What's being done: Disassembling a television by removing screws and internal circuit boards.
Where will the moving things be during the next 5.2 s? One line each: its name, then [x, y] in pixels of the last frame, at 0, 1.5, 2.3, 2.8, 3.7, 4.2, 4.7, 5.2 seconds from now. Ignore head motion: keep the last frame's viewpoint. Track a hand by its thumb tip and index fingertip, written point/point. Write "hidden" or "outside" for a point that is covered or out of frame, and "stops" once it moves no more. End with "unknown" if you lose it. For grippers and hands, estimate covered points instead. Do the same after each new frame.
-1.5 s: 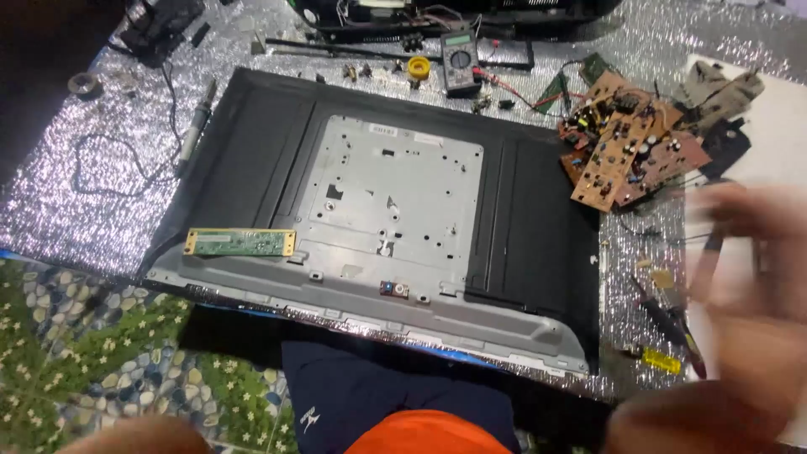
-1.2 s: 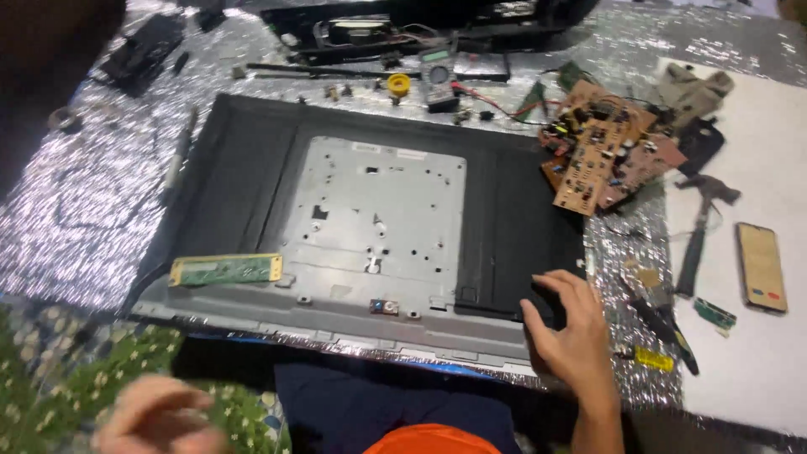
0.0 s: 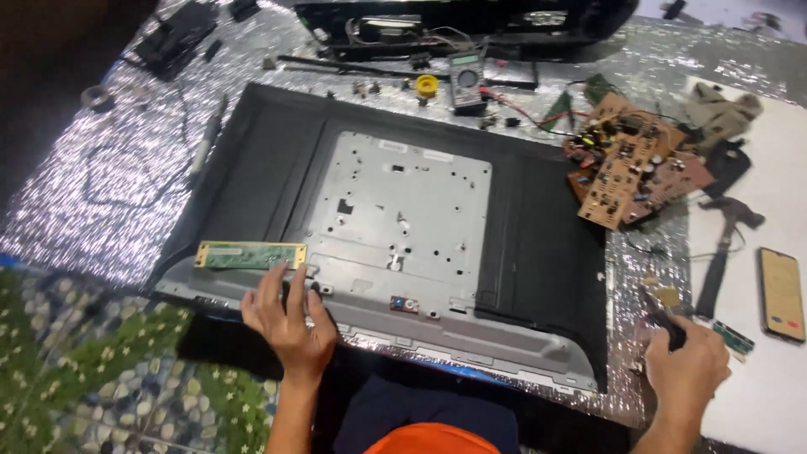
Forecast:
small brown and green circuit board: [734, 338] [734, 338] [734, 338] [734, 338] [753, 327] [762, 326] [706, 320] [489, 305]
black-handled screwdriver: [666, 322] [730, 324] stops
left hand: [313, 294]/[306, 269] [377, 327]/[364, 297] [435, 331]/[431, 272] [435, 334]/[430, 273] [441, 338]/[426, 271] [441, 339]/[425, 273] [442, 330]/[424, 267] [469, 331]/[467, 279]
right hand: [659, 335]/[672, 324] [716, 331]/[733, 322] [684, 373]/[696, 354] [744, 394]/[764, 385] [765, 355]/[773, 337] [771, 351]/[777, 348] [712, 344]/[724, 334] [509, 320]/[506, 316]

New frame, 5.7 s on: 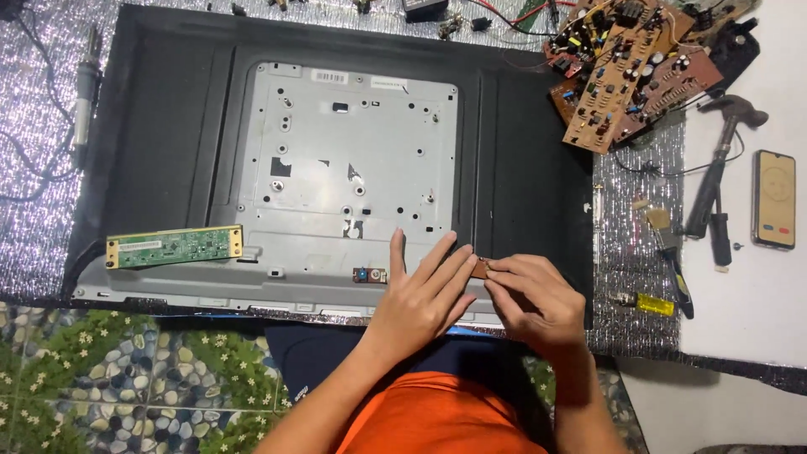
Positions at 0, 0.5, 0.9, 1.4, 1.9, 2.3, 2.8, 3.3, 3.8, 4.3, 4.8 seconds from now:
small brown and green circuit board: [477, 267] [480, 269] [491, 267] [495, 270] [490, 273] [488, 273] [496, 271] [575, 243] [588, 255] [547, 276] [548, 278]
left hand: [475, 290]/[477, 256] [471, 290]/[476, 256] [476, 287]/[484, 255] [479, 286]/[483, 252] [478, 285]/[480, 261] [480, 279]/[485, 259] [482, 283]/[487, 256] [482, 286]/[483, 247] [484, 295]/[485, 246] [511, 300]/[519, 250] [534, 290]/[543, 262]
right hand: [488, 276]/[490, 274] [495, 277]/[496, 270] [495, 280]/[498, 268] [498, 290]/[499, 279] [499, 294]/[499, 280] [496, 282]/[497, 279] [508, 284]/[509, 272] [585, 267]/[597, 259] [602, 275]/[616, 266] [563, 293]/[569, 281] [549, 290]/[552, 284]

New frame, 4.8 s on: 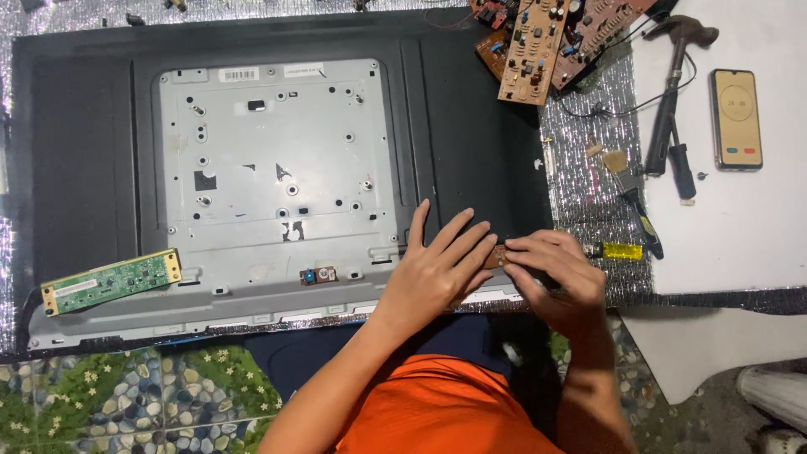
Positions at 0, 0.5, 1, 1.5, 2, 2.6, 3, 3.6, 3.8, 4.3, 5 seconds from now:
bunch of wired circuit boards: [549, 38] [549, 38] [549, 38] [549, 38] [549, 38] outside outside outside outside outside outside
left hand: [490, 266]/[494, 237] [499, 275]/[501, 225] [509, 280]/[509, 219] [501, 261]/[506, 223] [499, 257]/[507, 215] [494, 261]/[494, 216] stops
right hand: [506, 264]/[507, 257] [509, 261]/[508, 256] [510, 258]/[511, 253] [513, 262]/[514, 256] [550, 127]/[562, 68] [556, 39]/outside outside [550, 71]/outside [544, 58]/outside outside [558, 3]/outside

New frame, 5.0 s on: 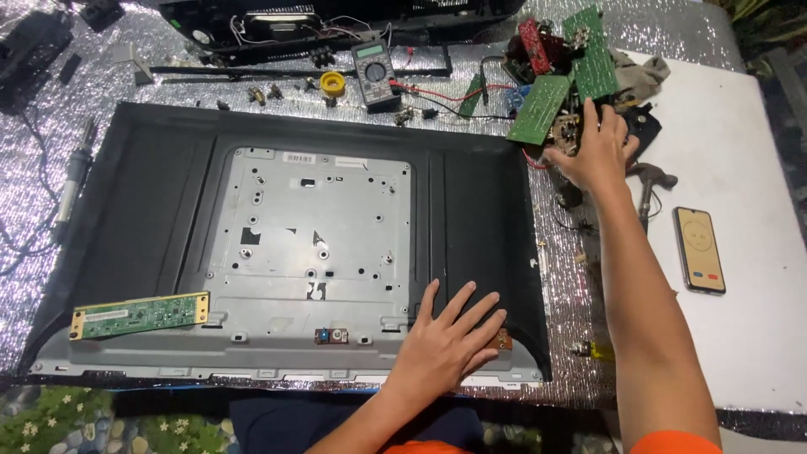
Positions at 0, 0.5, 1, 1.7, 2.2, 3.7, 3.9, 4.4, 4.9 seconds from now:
black-handled screwdriver: [654, 283] [654, 283] [654, 283] [736, 305] [719, 311] [705, 318] [689, 318] [685, 309] [674, 309]
bunch of wired circuit boards: [564, 86] [576, 90] [575, 128] stops
right hand: [548, 154]/[588, 102] [548, 144]/[559, 113] [713, 264]/[722, 250] [733, 323]/[742, 313] [691, 311]/[710, 304] [688, 321]/[702, 323] [679, 327]/[689, 318] [678, 316]/[684, 310] [665, 317]/[675, 311]

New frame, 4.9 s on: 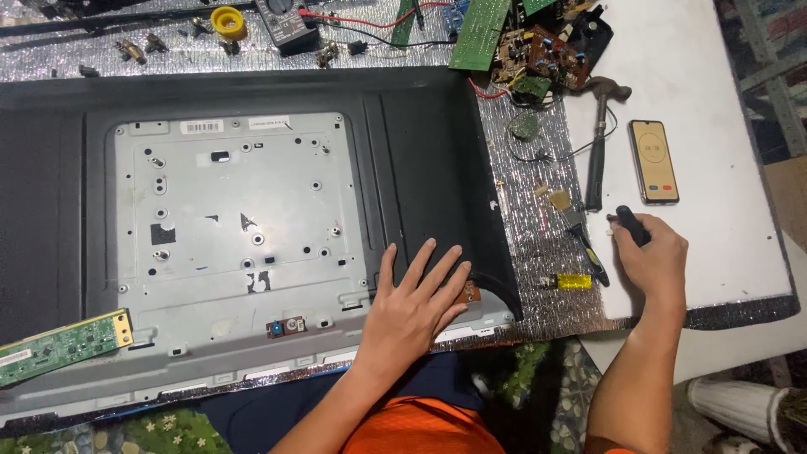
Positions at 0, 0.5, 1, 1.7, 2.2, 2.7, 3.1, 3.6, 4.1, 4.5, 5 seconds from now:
black-handled screwdriver: [632, 226] [630, 215] [583, 263] [512, 302] [495, 310] [494, 303] [498, 297] [500, 295] [489, 316] [497, 317] [588, 220]
right hand: [619, 228]/[627, 221] [616, 215]/[625, 213] [561, 265]/[559, 253] [489, 308]/[486, 298] [478, 314]/[469, 312] [475, 306]/[468, 309] [480, 304]/[474, 311] [476, 302]/[478, 300] [476, 310]/[470, 301] [477, 306]/[482, 307] [579, 235]/[583, 204]

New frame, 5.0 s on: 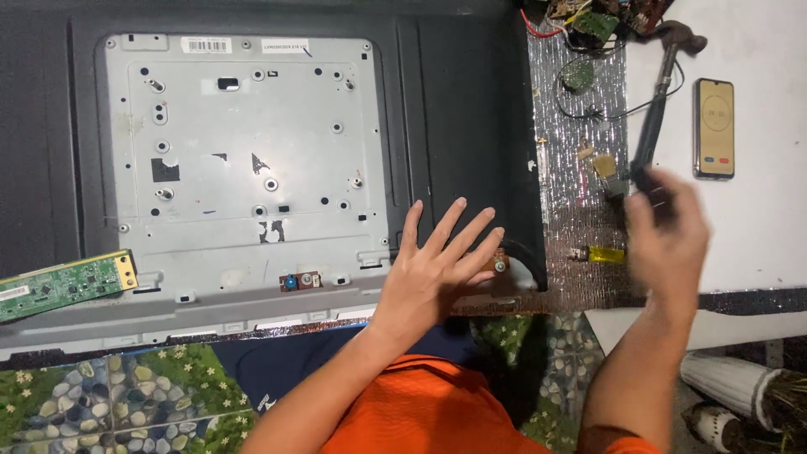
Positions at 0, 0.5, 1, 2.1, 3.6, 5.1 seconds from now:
black-handled screwdriver: [652, 190] [683, 166] [679, 174] stops
thin silver screwdriver: [542, 158] [542, 158] [542, 157] [588, 251] [538, 270] [530, 273]
right hand: [632, 205]/[645, 170] [679, 174]/[697, 156] [540, 164]/[548, 140] [610, 219]/[611, 203] [550, 292]/[563, 255] [532, 295]/[543, 259]

